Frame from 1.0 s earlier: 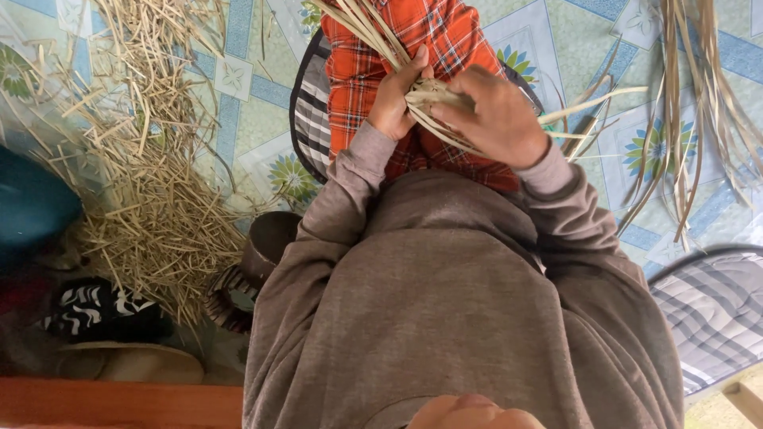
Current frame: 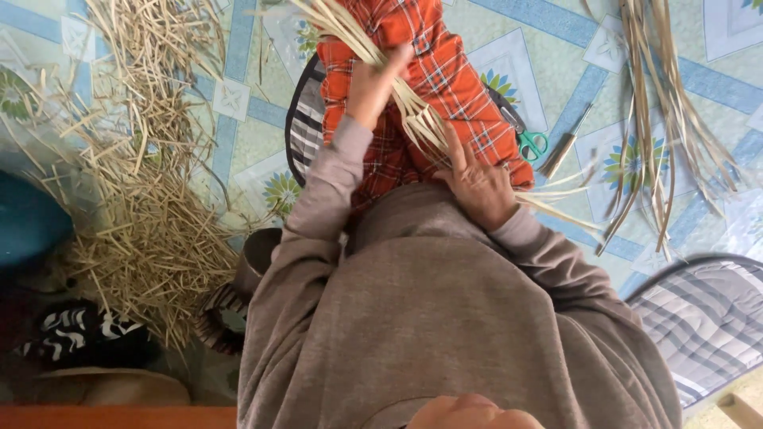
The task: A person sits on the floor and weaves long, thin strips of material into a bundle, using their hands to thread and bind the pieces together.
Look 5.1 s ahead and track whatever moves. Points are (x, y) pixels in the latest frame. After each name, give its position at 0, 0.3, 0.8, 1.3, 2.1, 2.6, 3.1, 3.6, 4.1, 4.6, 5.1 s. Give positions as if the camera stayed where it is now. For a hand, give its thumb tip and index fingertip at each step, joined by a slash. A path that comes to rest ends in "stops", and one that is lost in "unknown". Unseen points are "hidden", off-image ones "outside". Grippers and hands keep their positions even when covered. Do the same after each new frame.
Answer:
partly woven bundle of straw strips: (420, 122) (419, 115) (394, 95) (400, 126) (399, 103) (412, 105) (415, 108) (426, 114) stops
single long straw strip: hidden hidden hidden hidden hidden hidden hidden outside (462, 40) (423, 32) (357, 5)
left hand: (401, 55)/(409, 70) (345, 20)/(337, 56) (426, 154)/(446, 113) (434, 157)/(441, 114) (479, 170)/(492, 129) (490, 170)/(518, 150) (503, 188)/(533, 148) (523, 158)/(541, 135) (506, 67)/(497, 78) (434, 44)/(441, 47) (409, 37)/(403, 21)
right hand: (437, 171)/(452, 121) (462, 155)/(458, 114) (452, 160)/(447, 120) (498, 201)/(497, 182) (649, 37)/(657, 36) (675, 24)/(672, 43) (678, 6)/(670, 11) outside (526, 72)/(519, 54) (564, 48)/(558, 52) outside

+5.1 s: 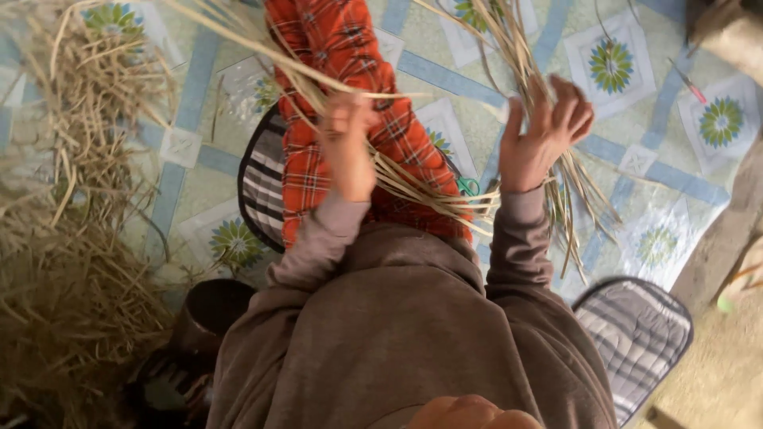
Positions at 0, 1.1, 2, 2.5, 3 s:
single long straw strip: (320, 79) (333, 73) (292, 75) (255, 105) (325, 141)
left hand: (362, 105)/(358, 93) (411, 113)/(410, 111) (231, 54)/(233, 52) (127, 93)/(117, 85) (295, 125)/(293, 125)
right hand: (517, 92)/(528, 77) (421, 118)/(417, 118) (448, 144)/(447, 144) (445, 134)/(442, 136) (402, 130)/(389, 134)

